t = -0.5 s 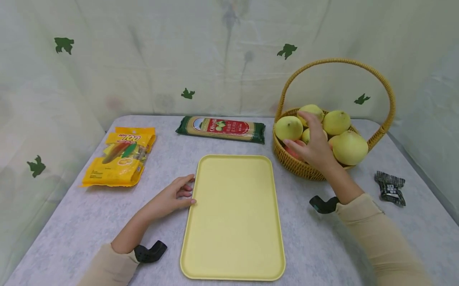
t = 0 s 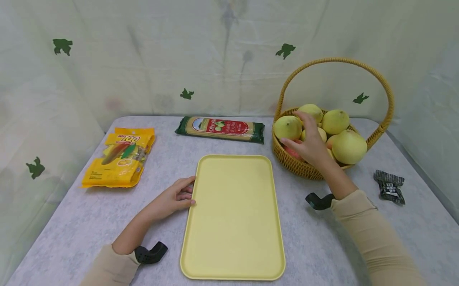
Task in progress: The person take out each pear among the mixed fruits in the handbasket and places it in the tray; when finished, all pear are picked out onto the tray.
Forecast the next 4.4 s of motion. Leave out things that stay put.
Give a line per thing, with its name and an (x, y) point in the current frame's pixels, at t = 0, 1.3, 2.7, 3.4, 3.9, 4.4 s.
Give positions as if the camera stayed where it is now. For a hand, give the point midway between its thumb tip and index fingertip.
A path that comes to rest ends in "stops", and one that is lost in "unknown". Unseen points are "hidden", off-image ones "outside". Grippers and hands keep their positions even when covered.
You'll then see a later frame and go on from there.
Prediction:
pale green pear: (288, 129) (269, 129) (226, 162) stops
right hand: (281, 127) (263, 127) (250, 144) (334, 130) (339, 135) (339, 140)

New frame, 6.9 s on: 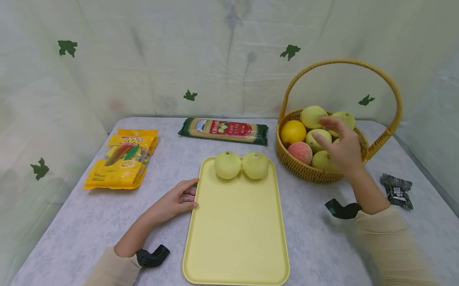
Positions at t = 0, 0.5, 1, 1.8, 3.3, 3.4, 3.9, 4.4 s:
pale green pear: (342, 122) (342, 122) (342, 122) (341, 124) (243, 196) (239, 196) (233, 190) (233, 191)
right hand: (309, 128) (335, 113) (336, 114) (334, 116) (233, 191) (228, 191) (224, 186) (263, 160)

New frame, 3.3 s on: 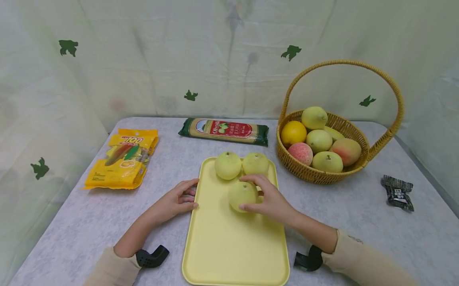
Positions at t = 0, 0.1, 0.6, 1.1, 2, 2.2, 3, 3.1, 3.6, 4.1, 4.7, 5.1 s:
pale green pear: (243, 196) (239, 196) (233, 191) stops
right hand: (233, 192) (229, 192) (224, 187) (264, 160) (312, 114) (312, 114) (309, 115) (308, 115) stops

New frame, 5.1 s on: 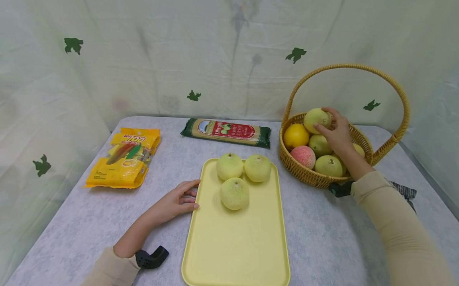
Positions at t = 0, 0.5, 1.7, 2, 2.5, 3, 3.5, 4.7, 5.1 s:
pale green pear: (317, 121) (317, 122) (276, 187) (265, 193) stops
right hand: (310, 115) (311, 116) (268, 180) (257, 187) (274, 178) (325, 161) (327, 158) (317, 162) (324, 154)

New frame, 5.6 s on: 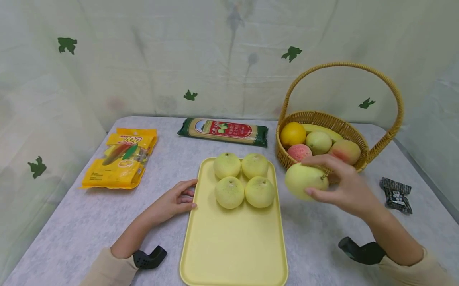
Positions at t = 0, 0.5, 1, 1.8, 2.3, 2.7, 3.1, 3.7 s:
pale green pear: (306, 181) (251, 229) (231, 228) stops
right hand: (297, 177) (236, 224) (216, 223) (297, 152) (310, 143) stops

